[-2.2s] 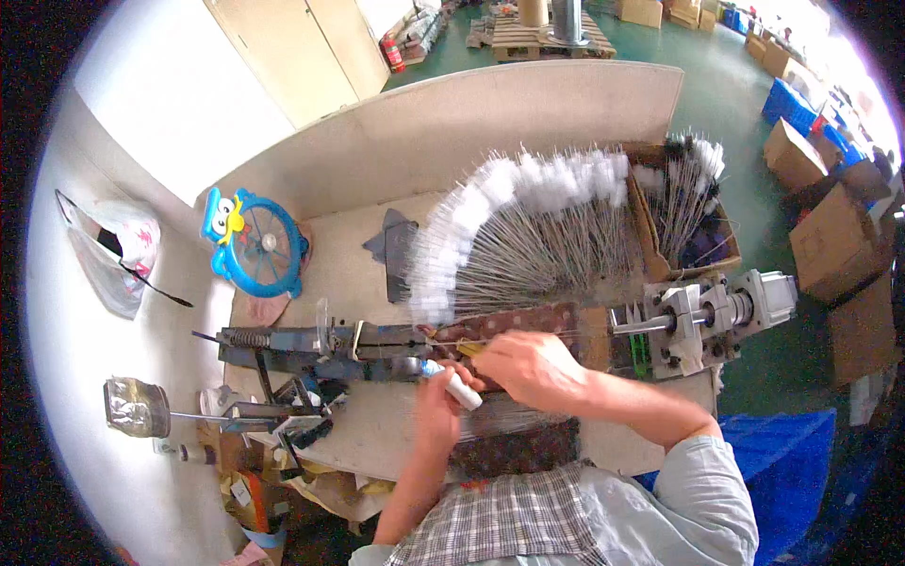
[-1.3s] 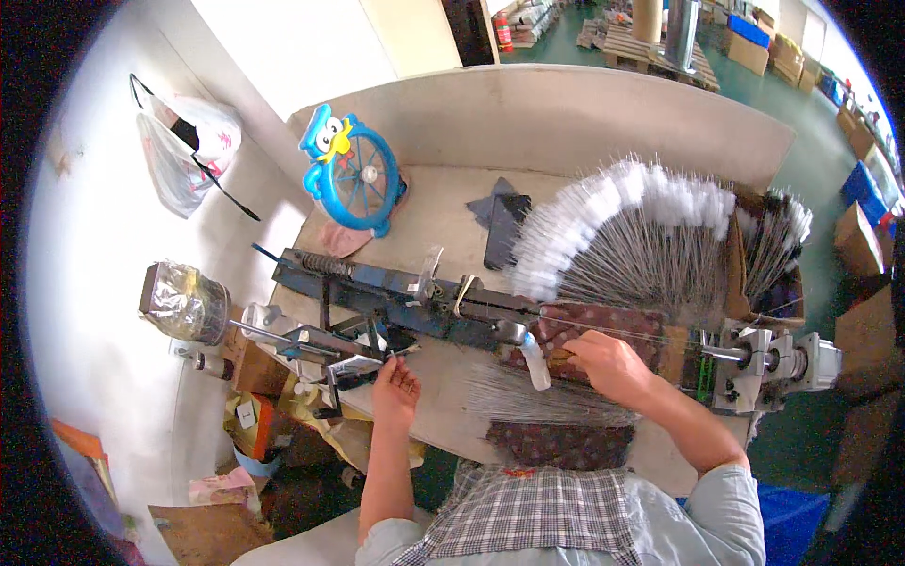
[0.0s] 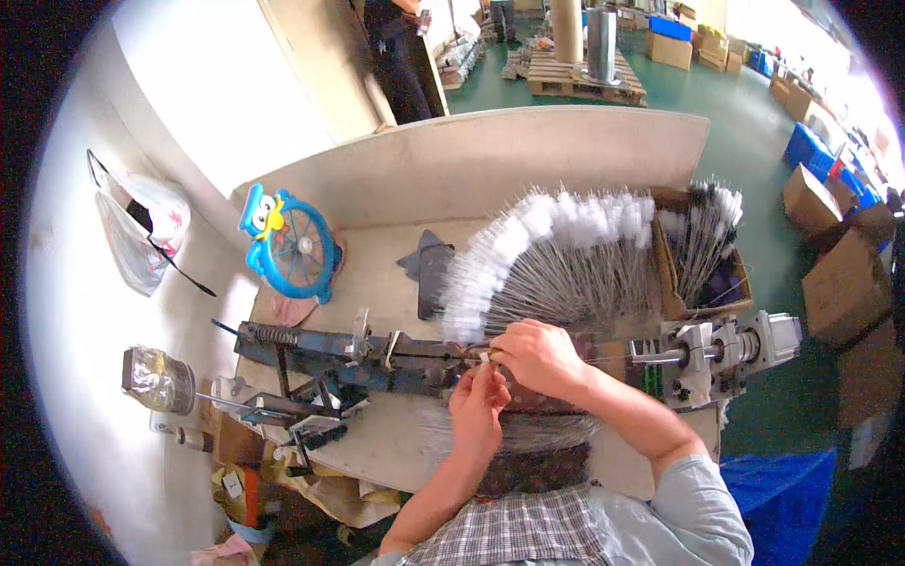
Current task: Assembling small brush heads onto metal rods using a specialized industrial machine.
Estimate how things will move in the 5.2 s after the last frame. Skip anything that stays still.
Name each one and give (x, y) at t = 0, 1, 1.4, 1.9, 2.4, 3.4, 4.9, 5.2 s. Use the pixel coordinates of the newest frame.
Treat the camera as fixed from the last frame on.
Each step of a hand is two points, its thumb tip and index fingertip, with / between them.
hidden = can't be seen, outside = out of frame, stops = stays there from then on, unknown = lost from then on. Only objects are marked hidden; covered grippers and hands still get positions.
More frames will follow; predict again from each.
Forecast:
tuft of white bristles: (484, 358) (475, 359) (477, 358) (485, 359) (484, 359) (484, 356) (505, 363) (505, 363)
black cutter lever: (301, 453) (301, 453) (301, 453) (301, 453) (301, 453) (301, 453) (280, 456) (300, 451)
left hand: (481, 365)/(491, 370) (479, 368)/(479, 364) (481, 367)/(480, 363) (473, 366)/(479, 371) (481, 365)/(483, 361) (488, 365)/(485, 357) (273, 455)/(286, 452) (379, 442)/(390, 433)
right hand: (503, 353)/(501, 343) (499, 377)/(495, 359) (500, 377)/(491, 358) (494, 372)/(490, 347) (500, 374)/(495, 357) (506, 372)/(500, 353) (580, 418)/(578, 410) (583, 419)/(582, 412)

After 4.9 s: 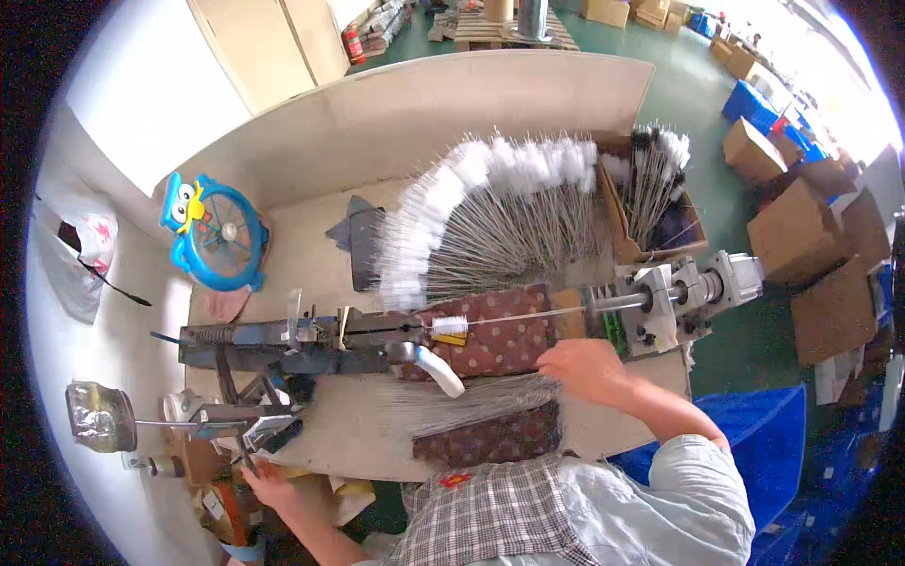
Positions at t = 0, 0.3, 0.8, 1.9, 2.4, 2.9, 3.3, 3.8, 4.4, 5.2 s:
white clamp lever handle: (440, 371) (440, 371) (366, 371) (403, 366) (403, 366) (353, 370) (434, 368) (422, 365) stops
small brass bristle holder: (450, 338) (450, 338) (450, 338) (450, 338) (450, 338) hidden hidden hidden (469, 360) (495, 340)
metal wire brush stem: hidden hidden hidden (563, 303) (494, 322) (498, 318) (500, 316) (542, 316) stops
tuft of white bristles: hidden hidden hidden hidden hidden hidden hidden hidden (310, 395) (465, 319)
left hand: (241, 462)/(253, 455) (341, 428)/(350, 416) (346, 349)/(373, 358) (512, 275)/(514, 249) (487, 388)/(487, 378) (355, 354)/(383, 367) (429, 356)/(430, 365) (425, 377)/(416, 374) (305, 405)/(311, 405) (464, 327)/(470, 328)
right hand: (545, 376)/(542, 367) (548, 376)/(546, 368) (544, 382)/(534, 371) (572, 309)/(569, 304) (499, 334)/(502, 322) (423, 329)/(435, 325) (440, 325)/(445, 328) (465, 350)/(461, 345) (490, 361)/(468, 348) (518, 332)/(511, 321)

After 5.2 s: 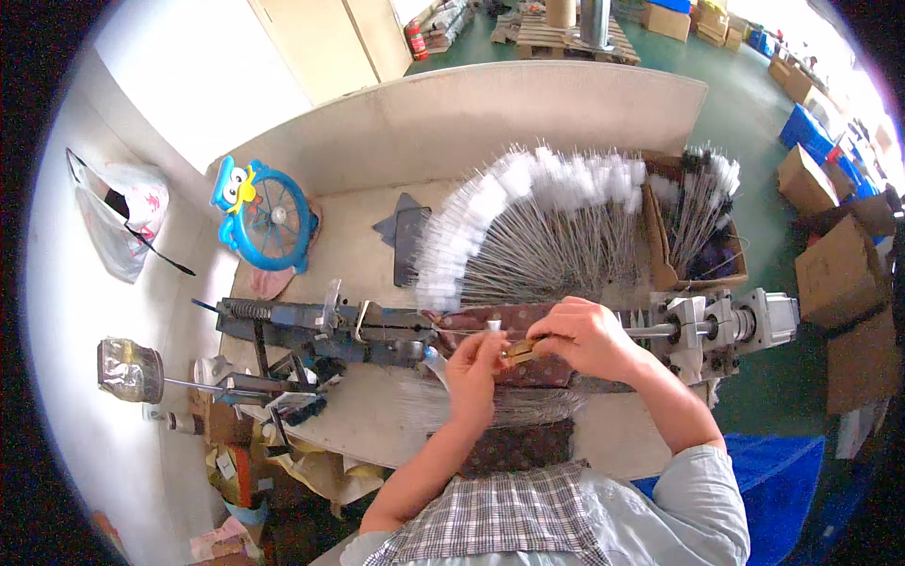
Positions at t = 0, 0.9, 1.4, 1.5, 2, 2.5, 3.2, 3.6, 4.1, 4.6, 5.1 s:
small brass bristle holder: (519, 352) hidden hidden hidden hidden hidden hidden (470, 338) (465, 341) (473, 341) (473, 341)
tuft of white bristles: (493, 328) (440, 332) (445, 331) (443, 334) (436, 337) (448, 334) (442, 331) (450, 334) (466, 327) (472, 333) (472, 333)
left hand: (491, 336)/(498, 338) (430, 339)/(456, 331) (465, 338)/(464, 334) (468, 337)/(467, 333) (434, 343)/(454, 331) (465, 338)/(462, 334) (468, 337)/(467, 329) (460, 339)/(462, 329) (428, 348)/(457, 331) (283, 431)/(294, 426) (328, 419)/(338, 413)
right hand: (541, 348)/(537, 336) (462, 348)/(462, 322) (489, 346)/(479, 327) (486, 346)/(475, 326) (462, 344)/(455, 319) unknown

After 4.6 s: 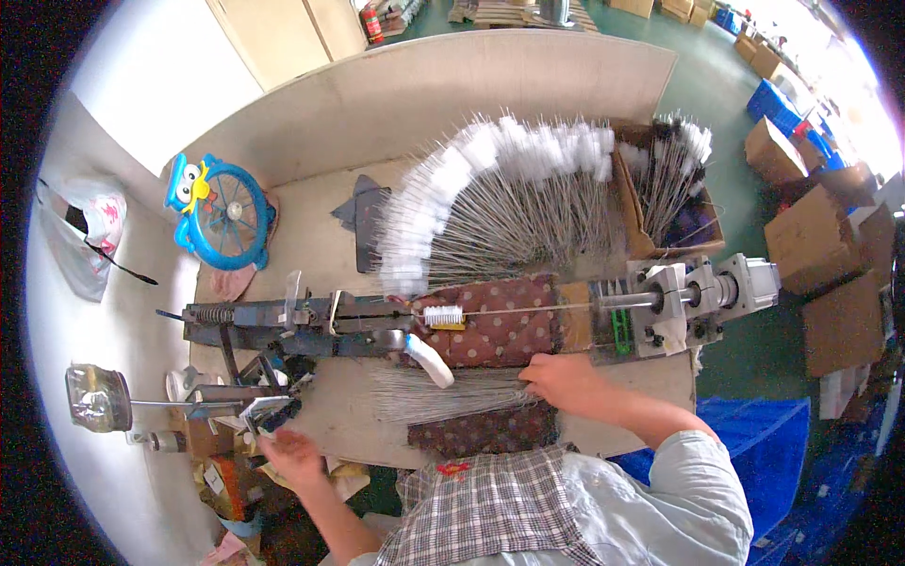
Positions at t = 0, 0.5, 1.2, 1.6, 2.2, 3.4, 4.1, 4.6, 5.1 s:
white clamp lever handle: (428, 361) (428, 361) (428, 361) (428, 361) (428, 361) (415, 363) (409, 355) (414, 360) (414, 360)
small brass bristle holder: (447, 327) (447, 327) (447, 327) (447, 327) hidden hidden (438, 321) (461, 328) (473, 313)
metal wire brush stem: hidden hidden hidden (521, 234) (516, 287) (509, 307) (503, 312) stops
tuft of white bristles: (443, 314) (443, 314) (443, 314) (465, 329) hidden hidden hidden hidden hidden
tuft of white bristles: hidden hidden hidden hidden hidden hidden hidden (305, 379) (405, 365)
left hand: (261, 438)/(271, 432) (304, 420)/(314, 413) (395, 389)/(440, 404) (537, 318)/(533, 310) (468, 234)/(464, 236) (404, 333)/(436, 342) (445, 361)/(429, 353) (300, 390)/(315, 391) (400, 375)/(412, 374)
right hand: (532, 388)/(529, 381) (559, 366)/(550, 359) (598, 352)/(577, 336) (605, 288)/(591, 272) (577, 307)/(574, 298) (429, 317)/(435, 311) (452, 323)/(443, 307) (463, 339)/(471, 325) (486, 319)/(477, 303)

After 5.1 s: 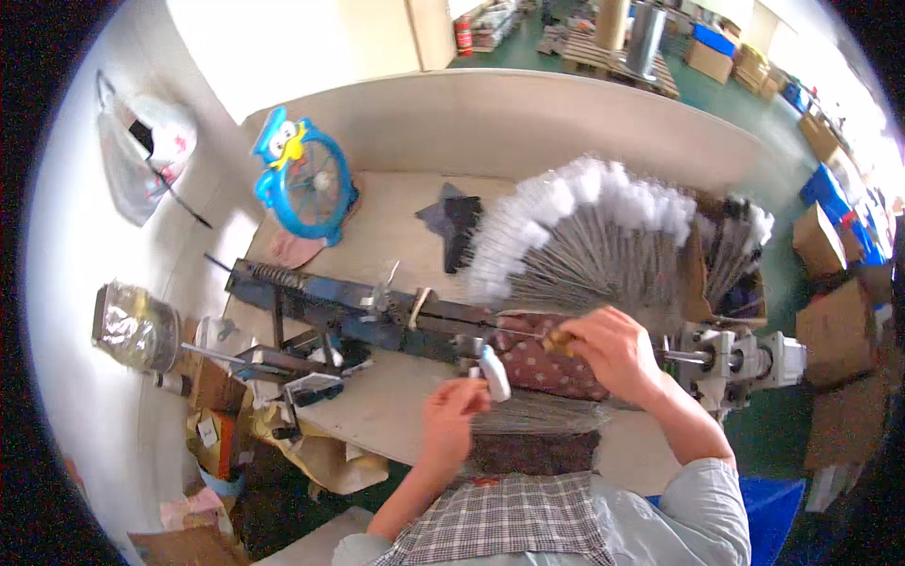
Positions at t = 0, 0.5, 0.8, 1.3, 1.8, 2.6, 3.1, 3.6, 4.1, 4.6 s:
small brass bristle holder: (557, 340) (583, 341) (576, 347) (533, 338) hidden hidden hidden hidden hidden (523, 340)
tuft of white bristles: (474, 374) (563, 342) (532, 333) (519, 332) (523, 332) stops
left hand: (467, 382)/(477, 383) (553, 344)/(560, 346) (535, 343)/(541, 345) (515, 340)/(531, 351) (485, 343)/(506, 338) (518, 340)/(517, 338) (519, 341)/(519, 339) (514, 339)/(516, 341) (514, 339)/(517, 338) (508, 338)/(518, 330)
right hand: (572, 347)/(568, 331) (600, 347)/(598, 333) (594, 352)/(594, 337) (535, 333)/(535, 322) (518, 350)/(522, 321) (538, 354)/(536, 332) (540, 350)/(541, 328) (538, 351)/(538, 332) (539, 349)/(537, 330) (565, 353)/(567, 338)

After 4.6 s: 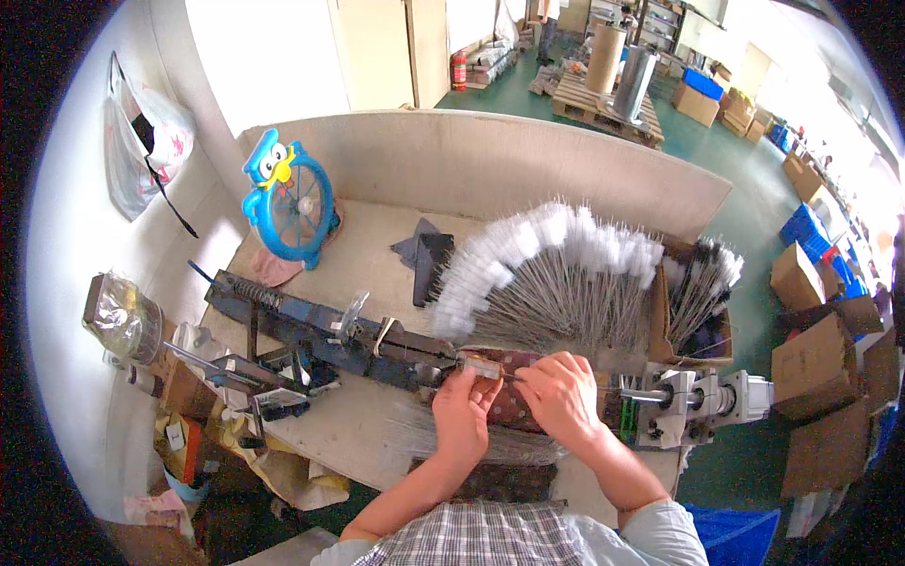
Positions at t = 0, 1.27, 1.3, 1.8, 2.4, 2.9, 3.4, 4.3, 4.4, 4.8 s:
white clamp lever handle: hidden (471, 409) (471, 409) (481, 410) (400, 386) (400, 386) (400, 386) (466, 403) (458, 401) (455, 401)
metal wire brush stem: (526, 378) (554, 379) (554, 379) (554, 379) (554, 379) hidden hidden hidden hidden hidden
metal wire brush stem: hidden hidden hidden hidden (591, 323) (553, 369) (554, 383) (534, 377) (543, 379) (543, 379)
tuft of white bristles: (482, 366) (501, 372) (501, 372) (501, 372) (501, 372) hidden hidden hidden hidden hidden
left hand: (467, 370)/(477, 364) (240, 421)/(253, 422) (247, 422)/(260, 422) (490, 396)/(490, 402) (542, 438)/(547, 448) (521, 339)/(524, 333) (440, 416)/(445, 416) (471, 390)/(473, 393) (470, 402)/(466, 402) (400, 384)/(399, 384)
right hand: (521, 387)/(523, 373) (553, 436)/(554, 430) (558, 434)/(557, 429) (572, 446)/(559, 435) (658, 383)/(652, 372) (601, 390)/(602, 383) (465, 371)/(472, 369) (504, 381)/(507, 374) (503, 408)/(499, 402) (500, 396)/(495, 389)

